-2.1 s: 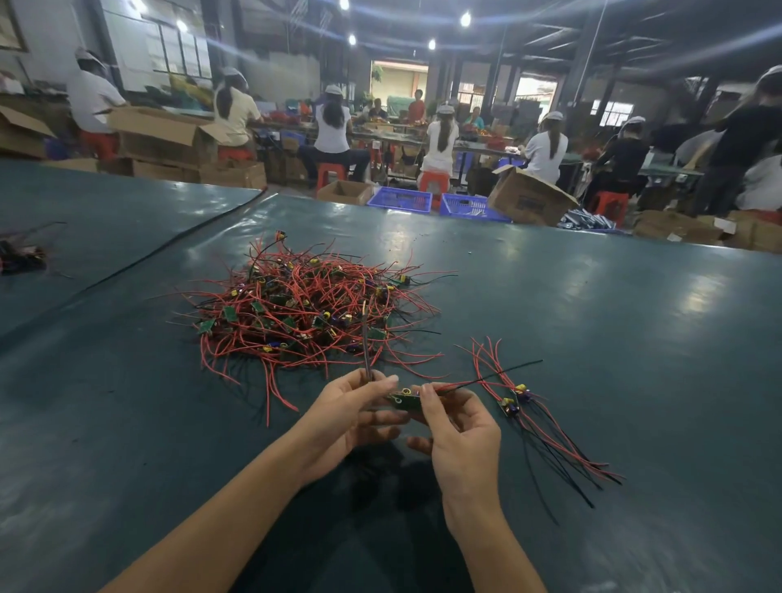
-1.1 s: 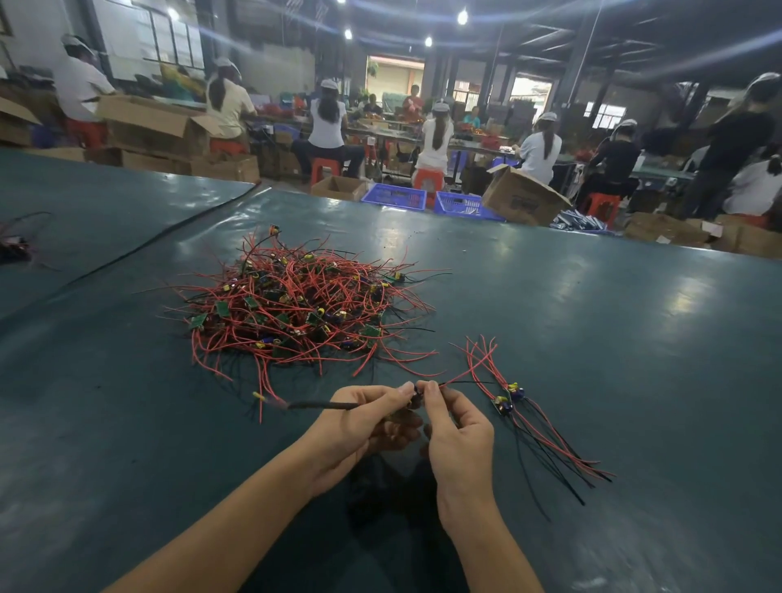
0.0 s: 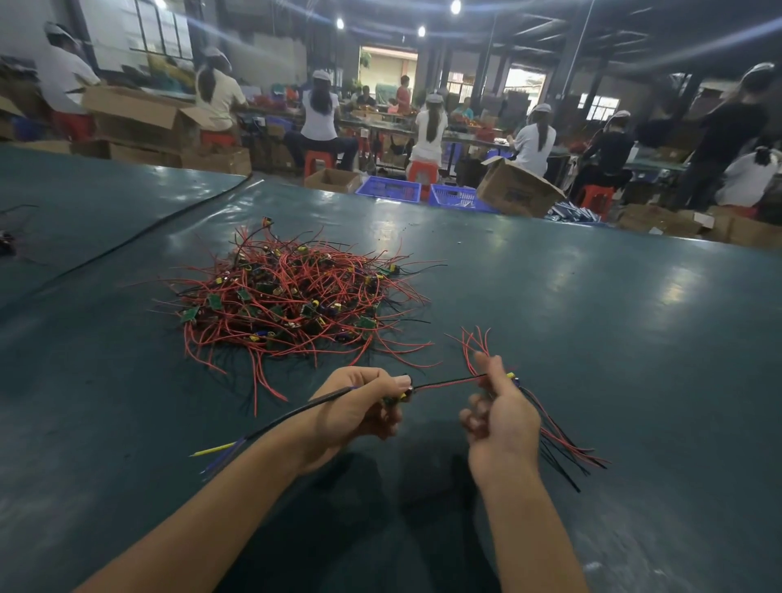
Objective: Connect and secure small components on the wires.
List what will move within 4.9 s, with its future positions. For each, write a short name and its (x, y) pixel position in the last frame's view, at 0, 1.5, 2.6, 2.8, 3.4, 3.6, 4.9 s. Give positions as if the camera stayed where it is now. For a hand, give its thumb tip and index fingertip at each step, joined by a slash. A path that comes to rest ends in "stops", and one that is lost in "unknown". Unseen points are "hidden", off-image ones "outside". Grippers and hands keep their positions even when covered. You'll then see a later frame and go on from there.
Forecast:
small circuit board with black-sleeved cable and red wires: (401, 394) (382, 447) (410, 383) (403, 384) (379, 378) (376, 378) (383, 384)
left hand: (413, 383)/(402, 409) (418, 451)/(397, 473) (405, 375)/(405, 398) (405, 367)/(401, 402) (384, 364)/(372, 398) (373, 365)/(352, 397) (384, 367)/(372, 400)
right hand: (484, 356)/(468, 357) (362, 413)/(362, 415) (412, 369)/(402, 376) (412, 364)/(396, 365) (444, 352)/(427, 361) (473, 349)/(446, 354) (382, 366)/(366, 395)

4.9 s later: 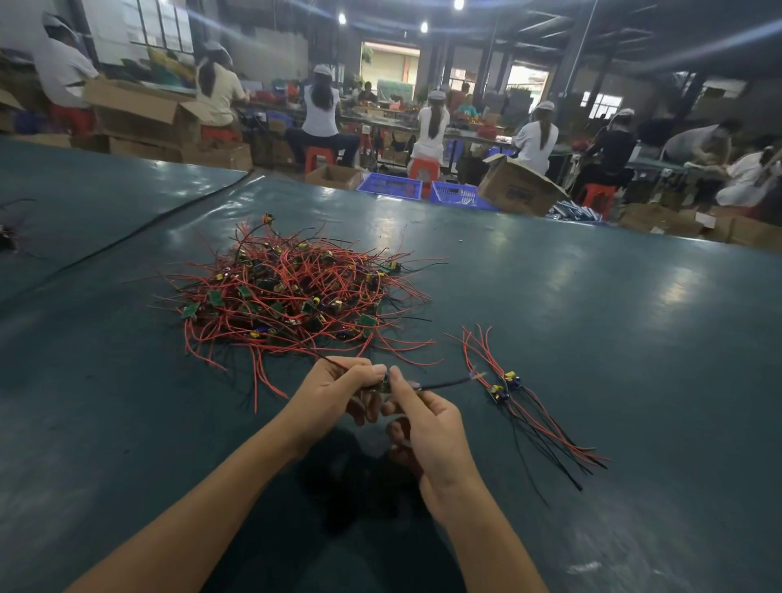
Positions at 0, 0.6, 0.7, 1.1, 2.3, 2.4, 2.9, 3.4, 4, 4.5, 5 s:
small circuit board with black-sleeved cable and red wires: (385, 383) (497, 363) (498, 372) hidden (493, 378) stops
small circuit board with red and black wires: hidden hidden hidden hidden (335, 391) (338, 392) (351, 395) hidden hidden (420, 365) (414, 366)
small green circuit board with red and black wires: hidden hidden hidden hidden (362, 362) (369, 372) (385, 388) (388, 380) stops
left hand: (386, 365)/(373, 399) (355, 348)/(356, 357) (344, 358)/(341, 342) (335, 367)/(327, 359) (373, 370)/(361, 398) (384, 375)/(363, 410) (343, 347)/(337, 344) (350, 354)/(346, 348) (392, 373)/(392, 370) (414, 369)/(398, 419) (393, 358)/(410, 358)
right hand: (384, 365)/(368, 394) (494, 364)/(490, 367) (487, 368)/(489, 374) (471, 367)/(480, 365) (406, 375)/(405, 366) (392, 382)/(398, 362) (389, 411)/(382, 387) (390, 389)/(393, 367) (395, 374)/(385, 373) (440, 362)/(428, 368) (430, 356)/(413, 364)

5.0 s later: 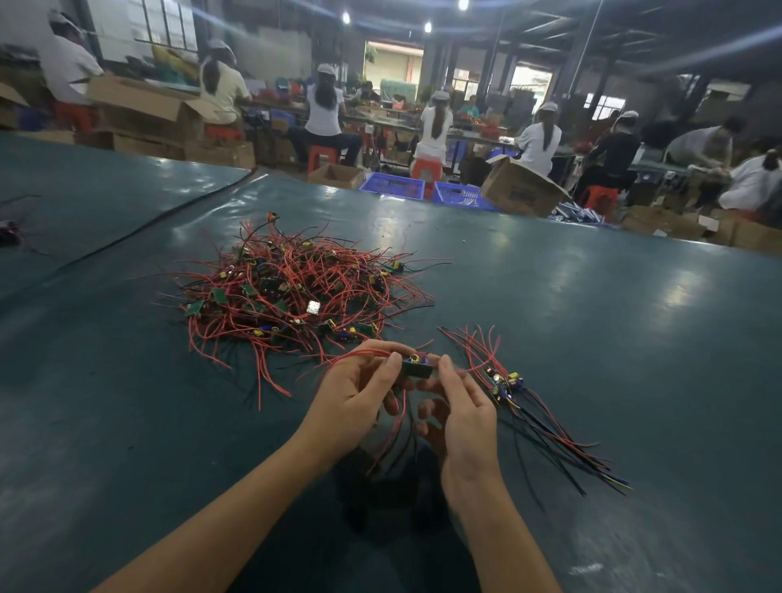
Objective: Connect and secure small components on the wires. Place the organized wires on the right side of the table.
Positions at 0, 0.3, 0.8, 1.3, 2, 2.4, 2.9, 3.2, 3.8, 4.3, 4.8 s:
small circuit board with red and black wires: (417, 366) (407, 367) (391, 371) (377, 378) (382, 378) (371, 367) (375, 372) (380, 370) (383, 336) (357, 322) (398, 372)
left hand: (396, 357)/(413, 357) (396, 344)/(404, 360) (422, 365)/(421, 380) (412, 372)/(405, 386) (407, 373)/(405, 396) (402, 368)/(404, 393) (409, 368)/(411, 390) (412, 373)/(414, 400) (374, 339)/(381, 345) (349, 323)/(368, 319) (403, 356)/(408, 383)
right hand: (433, 355)/(416, 363) (420, 365)/(415, 371) (428, 362)/(418, 375) (422, 362)/(408, 379) (409, 366)/(392, 381) (442, 362)/(423, 365) (412, 360)/(397, 379) (463, 357)/(443, 361) (497, 357)/(476, 356) (470, 350)/(446, 350) (422, 356)/(397, 371)

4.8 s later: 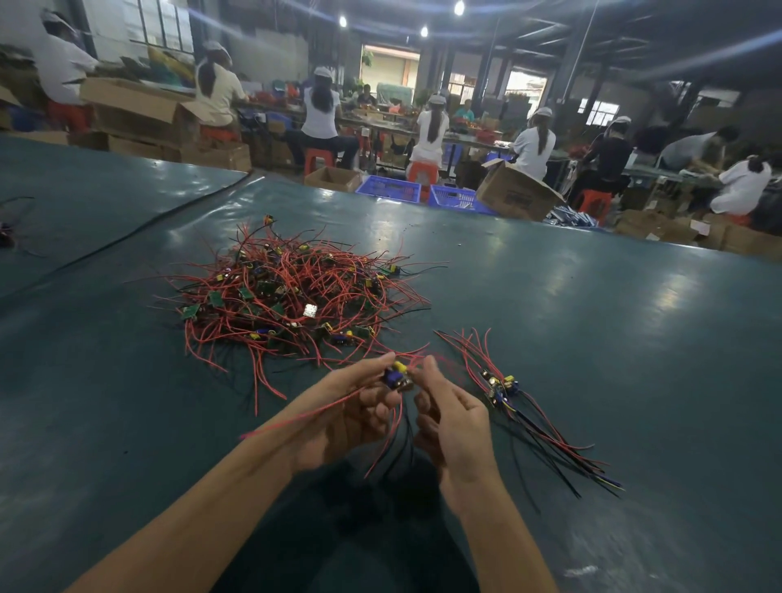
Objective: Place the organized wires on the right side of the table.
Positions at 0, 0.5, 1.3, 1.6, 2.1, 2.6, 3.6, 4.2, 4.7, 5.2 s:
small circuit board with red and black wires: (396, 375) (414, 375) (381, 360) (395, 374) (403, 368) (508, 351) (497, 395) stops
small green circuit board with red and black wires: (387, 379) (387, 379) (387, 379) (387, 379) (387, 379) (387, 379) (395, 382) (396, 357) (369, 354) (374, 361)
small circuit board with yellow transformer and red and black wires: hidden hidden hidden hidden hidden hidden (337, 367) (309, 364) stops
left hand: (400, 359)/(405, 386) (433, 396)/(432, 387) (394, 349)/(403, 381) (410, 360)/(409, 399) (411, 381)/(416, 365) (403, 411)/(404, 364) (344, 368)/(341, 361) (409, 384)/(406, 403) (368, 343)/(389, 329) (361, 351)/(388, 345)
right hand: (420, 359)/(394, 374) (429, 362)/(410, 363) (467, 349)/(452, 373) (448, 354)/(433, 360) (408, 361)/(395, 372) (517, 339)/(512, 338) (402, 409)/(391, 392) (436, 381)/(424, 367) (426, 389)/(410, 382) (401, 369)/(373, 385)

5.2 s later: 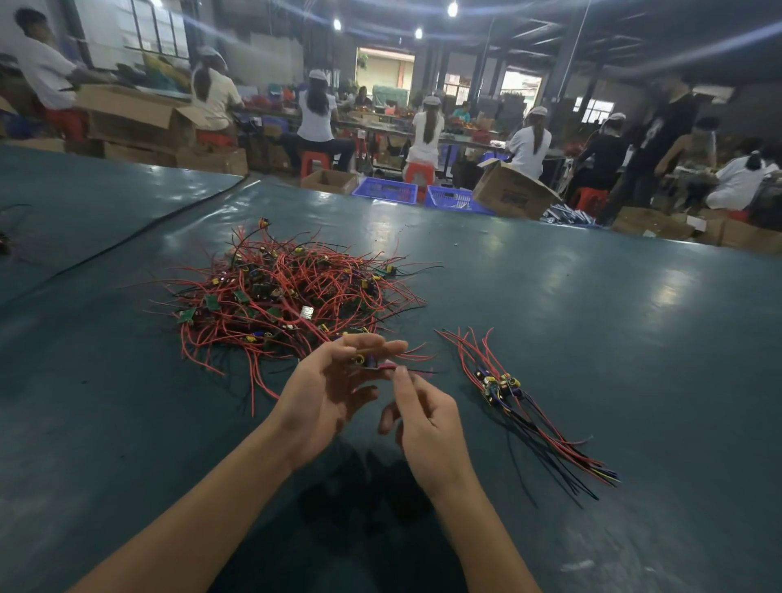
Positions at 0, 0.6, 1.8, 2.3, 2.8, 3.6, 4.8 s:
small green circuit board with red and black wires: (368, 361) (400, 385) (383, 373) (375, 346) (402, 383) (406, 373) (392, 377)
left hand: (356, 351)/(382, 345) (401, 380)/(407, 377) (395, 363)/(398, 371) (373, 344)/(377, 339) (397, 380)/(395, 344) (428, 396)/(412, 410) (400, 363)/(403, 407)
right hand: (395, 369)/(368, 385) (415, 365)/(403, 375) (471, 357)/(456, 365) (485, 344)/(452, 349) (413, 357)/(389, 390) (422, 359)/(414, 377) (435, 352)/(424, 372)

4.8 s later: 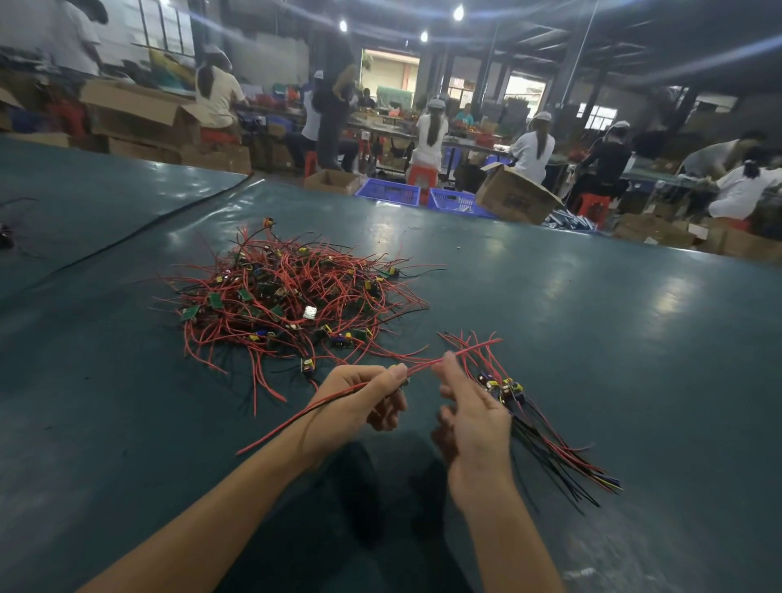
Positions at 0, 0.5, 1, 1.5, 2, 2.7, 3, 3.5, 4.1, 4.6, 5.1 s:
small green circuit board with red and black wires: (397, 380) (394, 387) (408, 373) (464, 387) (474, 391) stops
small circuit board with yellow transformer and red and black wires: (308, 366) (308, 366) (308, 366) (319, 365) (329, 364) (365, 361) (406, 382) (402, 388) (409, 393) (416, 404) (409, 398)
left hand: (405, 366)/(407, 411) (416, 379)/(406, 420) (410, 408)/(408, 398) (339, 373)/(333, 344) (344, 367)/(344, 344) (382, 358)/(372, 351) (388, 358)/(401, 373) (399, 369)/(409, 372) (425, 394)/(421, 395) (425, 398)/(421, 414) (418, 397)/(415, 403)
right hand: (440, 355)/(429, 376) (499, 358)/(482, 367) (405, 382)/(405, 379) (470, 390)/(473, 376) (433, 401)/(447, 377) (375, 396)/(383, 367) (427, 365)/(416, 373) (423, 370)/(412, 368) (415, 374)/(402, 386) (475, 364)/(467, 365) (410, 373)/(396, 388)

